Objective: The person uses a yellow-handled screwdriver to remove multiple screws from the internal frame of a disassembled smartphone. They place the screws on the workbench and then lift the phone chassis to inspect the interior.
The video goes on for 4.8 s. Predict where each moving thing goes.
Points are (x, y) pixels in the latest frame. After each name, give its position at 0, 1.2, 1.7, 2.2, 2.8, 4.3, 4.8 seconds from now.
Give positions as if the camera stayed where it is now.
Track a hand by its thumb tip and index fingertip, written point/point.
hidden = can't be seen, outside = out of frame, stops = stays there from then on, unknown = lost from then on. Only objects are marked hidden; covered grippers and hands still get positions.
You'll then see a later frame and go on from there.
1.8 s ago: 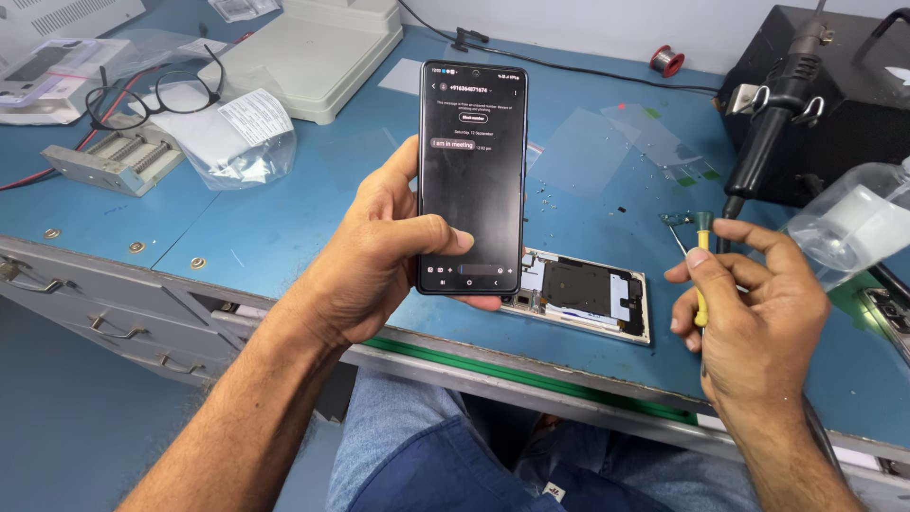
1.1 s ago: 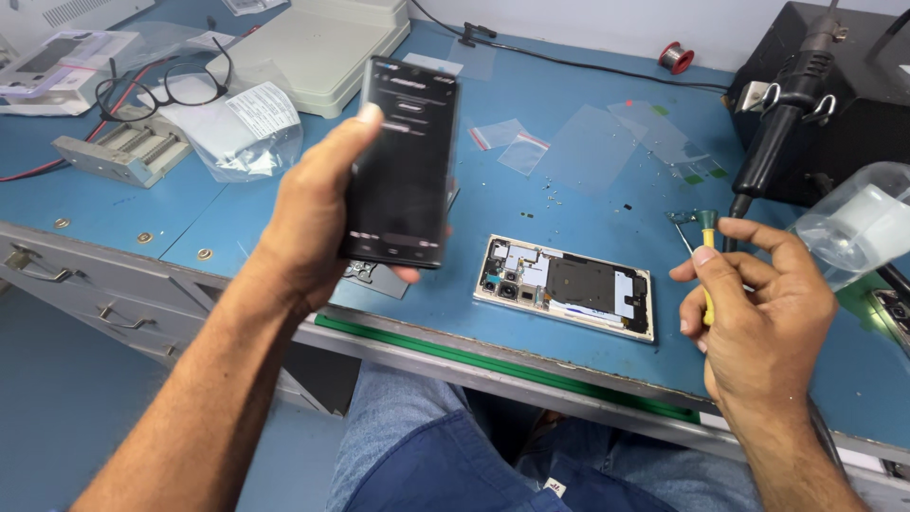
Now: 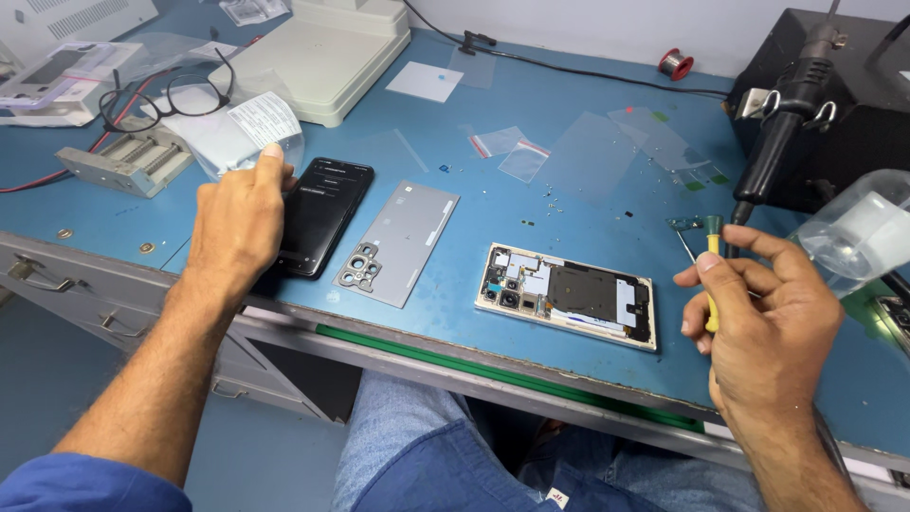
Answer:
yellow screwdriver with green cap: (712, 277) (746, 263) (743, 228) (719, 234) (620, 182) (539, 188) (533, 196)
left hand: (271, 153)/(290, 174) (571, 230)/(574, 224) (638, 288)/(651, 288) (616, 304)/(639, 310) (535, 245)/(572, 210) (483, 239)/(501, 191) (532, 326)/(512, 192)
right hand: (707, 259)/(719, 238) (761, 229)/(754, 214) (754, 204)/(833, 127) (720, 226)/(765, 148) (614, 182)/(637, 106) (516, 200)/(538, 138) (522, 181)/(517, 115)

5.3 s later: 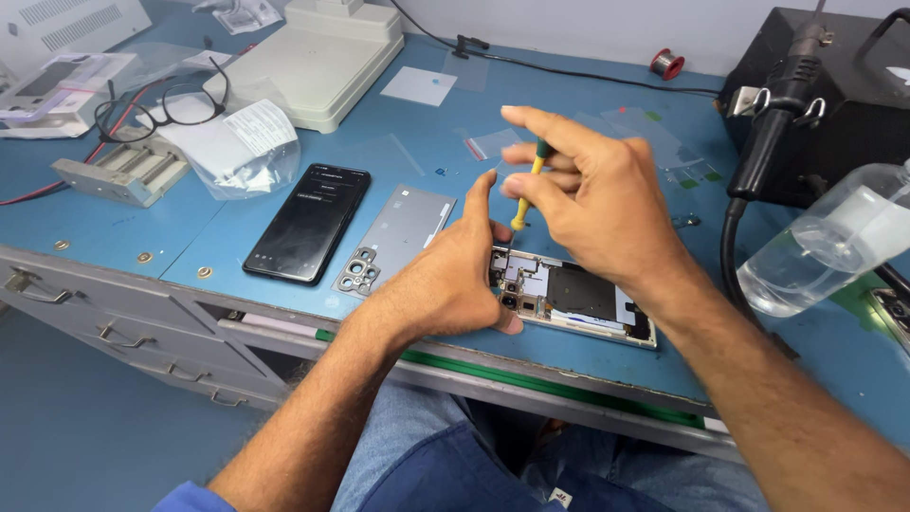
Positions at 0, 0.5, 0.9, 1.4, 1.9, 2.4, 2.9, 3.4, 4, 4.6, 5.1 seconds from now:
yellow screwdriver with green cap: (528, 196) (524, 193) (564, 167) (728, 128) (714, 137) (652, 153) (607, 144) (583, 175) (594, 179) (560, 221) (558, 228)
left hand: (519, 334)/(483, 173) (521, 329)/(486, 173) (525, 329)/(498, 170) (535, 204)/(536, 188) (541, 204)/(548, 182) (574, 217)/(584, 216) (540, 220)/(550, 225) (538, 243)/(550, 239) (528, 242)/(533, 224) (504, 269)/(521, 247) (482, 197)/(489, 178)
right hand: (517, 179)/(510, 115) (509, 177)/(495, 109) (558, 147)/(571, 69) (745, 104)/(786, 41) (724, 114)/(760, 53) (660, 135)/(681, 69) (604, 131)/(619, 53) (589, 162)/(580, 85) (600, 171)/(608, 117) (563, 208)/(547, 171) (543, 213)/(534, 153)

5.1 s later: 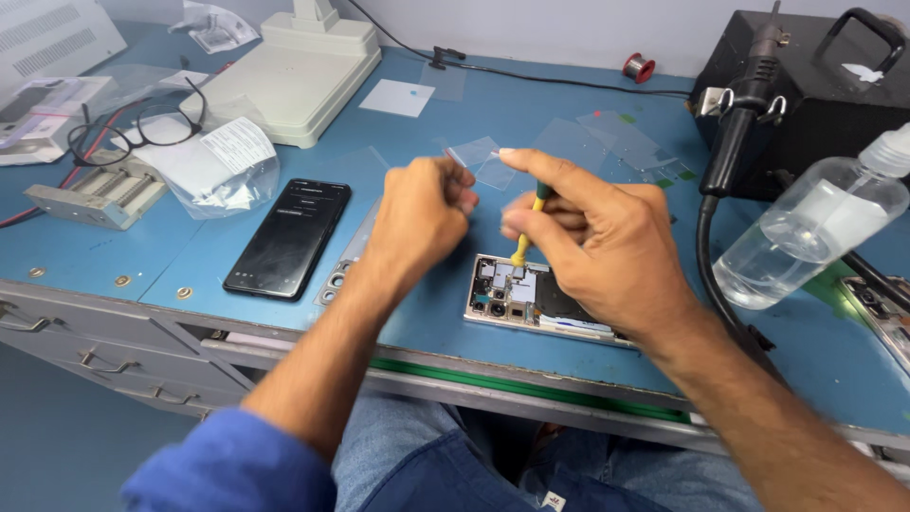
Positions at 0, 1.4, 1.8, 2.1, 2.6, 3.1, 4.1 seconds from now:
yellow screwdriver with green cap: (530, 230) (517, 231) (586, 153) (578, 172) (560, 175) (505, 196) (488, 210)
left hand: (460, 203)/(467, 184) (481, 153)/(485, 151) (504, 237)/(519, 232) (509, 245)/(525, 245) (509, 245)/(520, 232) (447, 260)/(473, 211) (462, 266)/(469, 218)
right hand: (516, 217)/(503, 158) (504, 228)/(496, 165) (585, 148)/(608, 56) (579, 161)/(592, 75) (563, 167)/(559, 101) (507, 189)/(490, 145) (467, 203)/(459, 143)

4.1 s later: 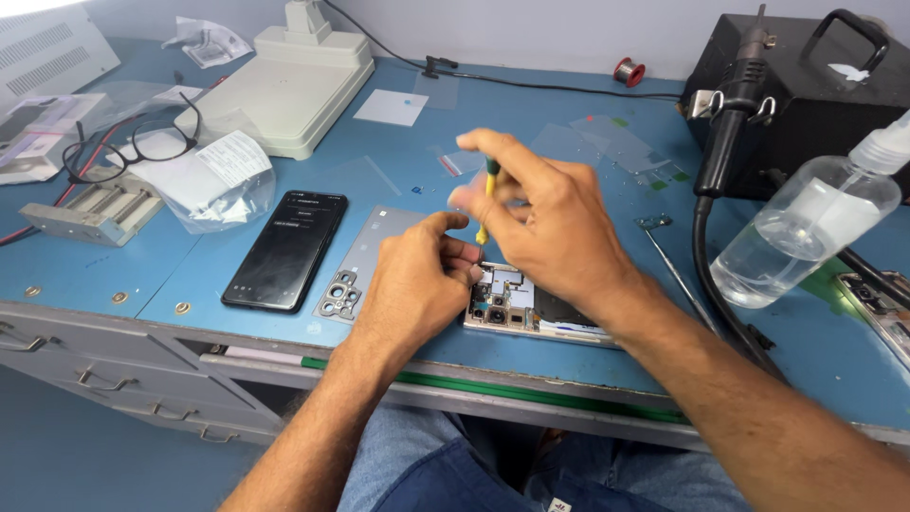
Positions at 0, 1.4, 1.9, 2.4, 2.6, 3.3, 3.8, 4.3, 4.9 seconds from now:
yellow screwdriver with green cap: (486, 210) (619, 146) (671, 154) (655, 151) (623, 139) (593, 157) (554, 178) (506, 255) (501, 261)
left hand: (461, 267)/(468, 219) (484, 206)/(489, 184) (515, 204)/(509, 177) (510, 185)/(504, 148) (525, 194)/(529, 156) (517, 213)/(523, 185) (499, 254)/(505, 189) (474, 300)/(478, 220) (467, 301)/(475, 222)
right hand: (466, 204)/(457, 146) (622, 125)/(639, 66) (677, 135)/(706, 86) (661, 131)/(687, 82) (641, 120)/(660, 69) (605, 137)/(613, 77) (560, 162)/(552, 111) (510, 245)/(485, 190) (499, 256)/(472, 203)

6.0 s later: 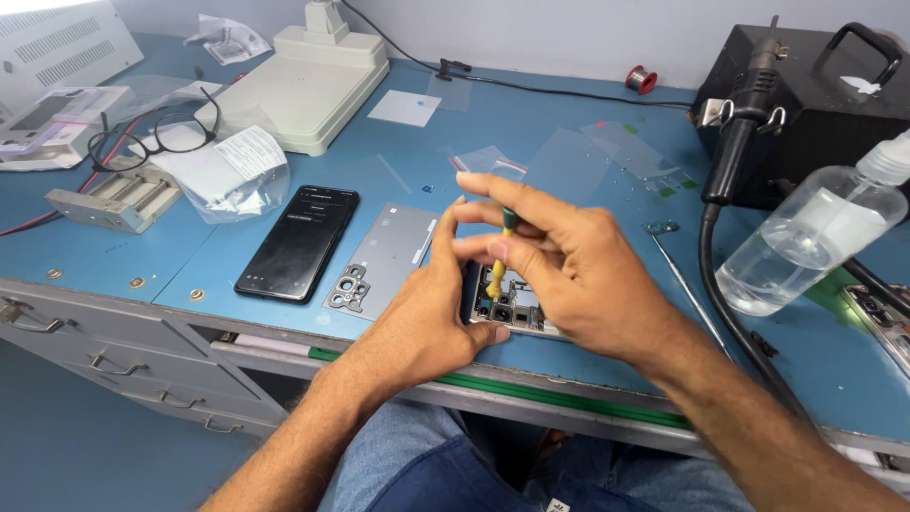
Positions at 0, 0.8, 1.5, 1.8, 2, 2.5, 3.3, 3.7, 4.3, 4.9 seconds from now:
yellow screwdriver with green cap: (500, 262) (495, 268) (498, 265) (544, 215) (661, 156) (682, 173) (680, 186) (679, 186) (688, 163) (633, 143)
tiny screw: hidden hidden hidden hidden hidden hidden hidden hidden (598, 213) (550, 206)
left hand: (510, 331)/(464, 197) (504, 331)/(442, 198) (501, 333)/(449, 196) (489, 298)/(481, 194) (531, 192)/(533, 168) (544, 195)/(553, 191) (527, 163)/(562, 143) (548, 190)/(556, 174) (574, 220)/(579, 190) (542, 214)/(552, 185)
right hand: (488, 247)/(468, 179) (482, 256)/(453, 193) (482, 256)/(464, 189) (547, 203)/(552, 117) (668, 138)/(695, 68) (693, 154)/(717, 95) (687, 167)/(709, 113) (687, 169)/(710, 117) (707, 143)/(729, 92) (641, 121)/(662, 54)

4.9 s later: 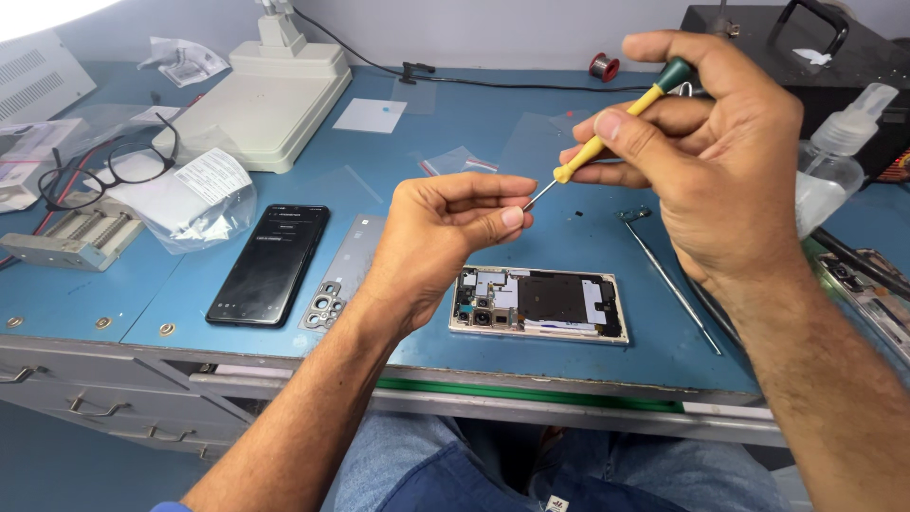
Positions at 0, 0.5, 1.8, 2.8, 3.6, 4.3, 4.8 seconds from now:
yellow screwdriver with green cap: (603, 138) (575, 135) (472, 234) (464, 229) (530, 170) (622, 146) (578, 129)
tiny screw: (526, 208) (508, 204) hidden hidden hidden hidden hidden
left hand: (519, 215)/(527, 185) (502, 211)/(507, 179) (445, 274)/(441, 202) (451, 284)/(450, 205) (457, 225)/(463, 191) (497, 176)/(508, 174) (513, 201)/(529, 202)
right hand: (609, 116)/(624, 46) (583, 125)/(594, 41) (476, 222)/(438, 185) (455, 216)/(430, 154) (529, 154)/(522, 92) (638, 121)/(645, 73) (589, 102)/(588, 52)

